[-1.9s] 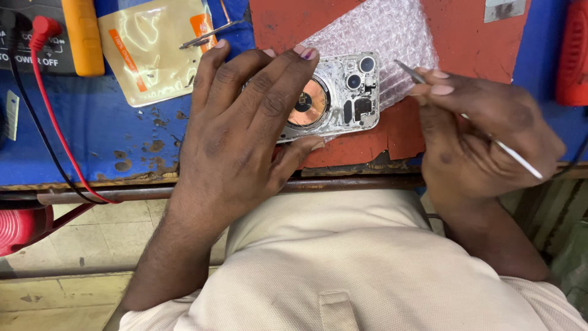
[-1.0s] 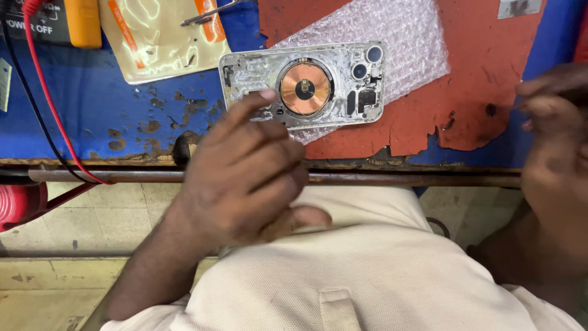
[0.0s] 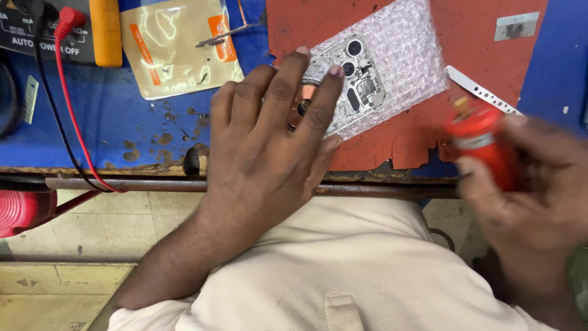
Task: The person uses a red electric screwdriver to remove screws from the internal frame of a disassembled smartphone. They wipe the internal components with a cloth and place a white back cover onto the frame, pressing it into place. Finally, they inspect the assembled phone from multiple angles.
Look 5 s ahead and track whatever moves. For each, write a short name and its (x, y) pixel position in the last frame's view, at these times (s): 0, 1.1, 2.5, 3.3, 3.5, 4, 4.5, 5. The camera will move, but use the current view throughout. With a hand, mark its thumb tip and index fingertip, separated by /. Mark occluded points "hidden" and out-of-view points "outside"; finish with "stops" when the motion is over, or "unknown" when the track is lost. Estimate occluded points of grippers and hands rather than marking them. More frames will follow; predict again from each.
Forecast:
red electric screwdriver: (487, 152) (443, 165) (439, 164) (456, 169) (461, 173) (449, 178) (441, 174) (440, 172)
left hand: (331, 142)/(334, 77) (334, 138)/(373, 80) (340, 130)/(373, 84) (327, 119)/(380, 85) (330, 117)/(368, 69) (322, 123)/(383, 77) (331, 123)/(384, 76) (334, 126)/(383, 76)
right hand: (456, 159)/(499, 139) (427, 178)/(459, 152) (427, 175)/(459, 151) (442, 183)/(478, 163) (450, 186)/(485, 170) (433, 192)/(445, 175) (430, 195)/(461, 160) (425, 184)/(459, 158)

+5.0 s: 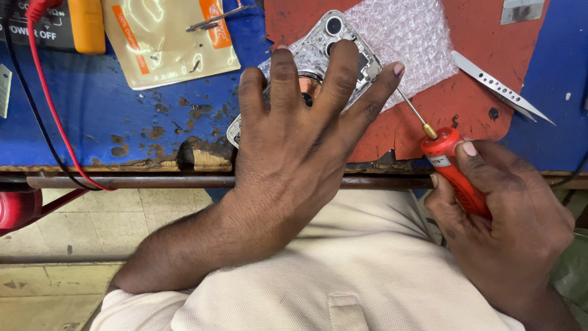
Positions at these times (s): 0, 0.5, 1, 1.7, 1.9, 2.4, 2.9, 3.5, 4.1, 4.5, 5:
red electric screwdriver: (458, 173) (456, 170) (453, 167) (449, 159) (449, 157) (445, 154) (443, 153) (441, 146) (437, 142) (440, 147) (447, 156)
right hand: (430, 180)/(468, 152) (429, 176)/(464, 149) (427, 178)/(461, 147) (423, 170)/(457, 136) (423, 166)/(457, 134) (422, 161)/(453, 126) (420, 161)/(452, 129) (423, 153)/(450, 121) (415, 149)/(447, 118) (419, 152)/(447, 119) (426, 164)/(456, 130)

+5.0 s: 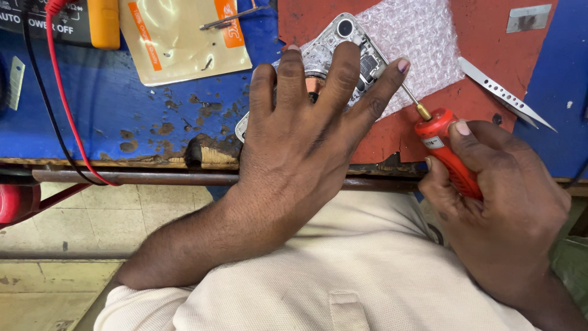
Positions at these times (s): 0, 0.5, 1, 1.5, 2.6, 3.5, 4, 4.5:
smartphone frame with copper coil: (314, 93) (311, 93) (310, 96) (313, 109) (321, 107) stops
red electric screwdriver: (450, 153) (456, 163) (466, 175) (520, 172) (524, 174) (502, 174) (516, 171) (503, 174)
left hand: (340, 116)/(398, 62) (322, 105)/(394, 65) (319, 133)/(342, 67) (300, 133)/(353, 74) (315, 150)/(336, 75) (317, 148)/(332, 74) stops
right hand: (429, 161)/(459, 127) (431, 171)/(462, 138) (443, 194)/(476, 155) (489, 181)/(527, 158) (500, 184)/(504, 163) (472, 182)/(488, 160) (487, 176)/(496, 158) (472, 187)/(486, 165)

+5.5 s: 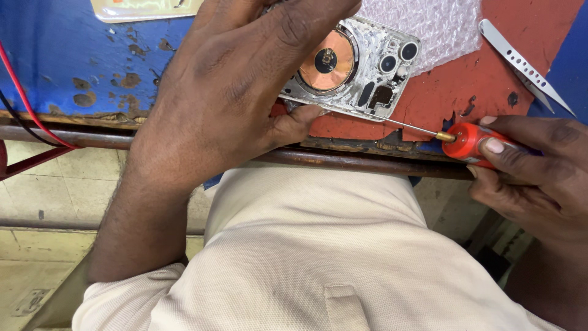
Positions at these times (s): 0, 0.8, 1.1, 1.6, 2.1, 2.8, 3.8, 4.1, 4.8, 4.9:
smartphone frame with copper coil: (322, 61) (323, 59) (325, 59) (326, 60) (328, 60) (327, 58) (348, 60) (352, 60) stops
red electric screwdriver: (498, 153) (491, 148) (504, 147) (503, 148) (507, 148) (497, 149) (450, 165) (439, 167) stops
left hand: (314, 119)/(340, 14) (315, 117)/(343, 10) (318, 117)/(345, 11) (318, 110)/(347, 14) (319, 114)/(349, 11) (314, 115)/(346, 4) (327, 130)/(349, 23) (337, 129)/(358, 19) (341, 128)/(366, 28) (340, 130)/(365, 28)
right hand: (462, 162)/(492, 142) (457, 156)/(483, 130) (474, 152)/(509, 126) (472, 152)/(502, 123) (474, 152)/(512, 125) (470, 160)/(505, 133) (426, 178)/(463, 142) (416, 173)/(453, 146) (415, 168)/(449, 140) (415, 166)/(452, 140)

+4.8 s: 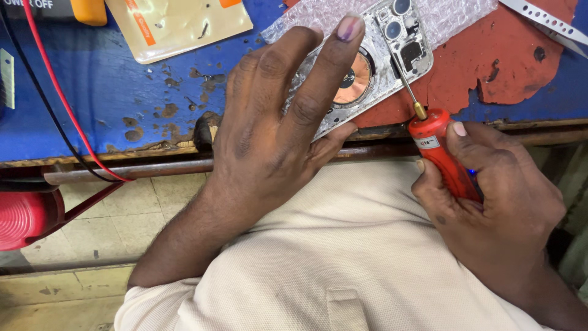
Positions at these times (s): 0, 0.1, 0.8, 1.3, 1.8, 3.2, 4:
smartphone frame with copper coil: (344, 77) (344, 77) (344, 79) (343, 78) (340, 81) (299, 93) (329, 59)
red electric screwdriver: (446, 156) (446, 156) (442, 154) (441, 155) (443, 158) (440, 155) (402, 163)
left hand: (346, 134)/(341, 50) (346, 136)/(340, 50) (349, 136)/(341, 50) (341, 143)/(338, 51) (342, 139)/(333, 55) (307, 156)/(234, 76) (334, 140)/(284, 51)
right hand: (426, 163)/(454, 132) (426, 162)/(457, 132) (423, 159)/(452, 128) (421, 163)/(451, 128) (426, 176)/(458, 138) (424, 172)/(446, 135) (383, 173)/(403, 137)

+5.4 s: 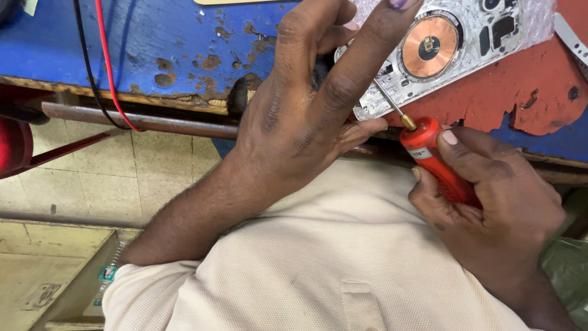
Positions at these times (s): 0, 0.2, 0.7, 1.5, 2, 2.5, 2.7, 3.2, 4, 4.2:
smartphone frame with copper coil: (427, 48) (427, 47) (426, 45) (421, 41) (413, 45) (423, 66) (415, 65) (454, 77) stops
red electric screwdriver: (440, 163) (435, 164) (435, 174) (446, 191) outside outside outside stops
small snap-off cutter blade: (30, 6) (30, 6) (30, 6) (30, 6) (30, 6) (30, 6) (30, 6) (30, 6) (89, 77) hidden
left hand: (383, 131)/(420, 30) (384, 132)/(421, 32) (382, 130)/(421, 35) (377, 133)/(405, 46) (370, 116)/(395, 37) (371, 131)/(443, 19) (371, 133)/(414, 27) (241, 112)/(253, 99) (83, 87)/(84, 80) (124, 117)/(133, 117)
right hand: (418, 169)/(447, 132) (414, 180)/(442, 137) (414, 193)/(443, 154) (427, 211)/(452, 165) outside outside outside (412, 154)/(422, 146) (415, 143)/(419, 140) (415, 155)/(427, 143)

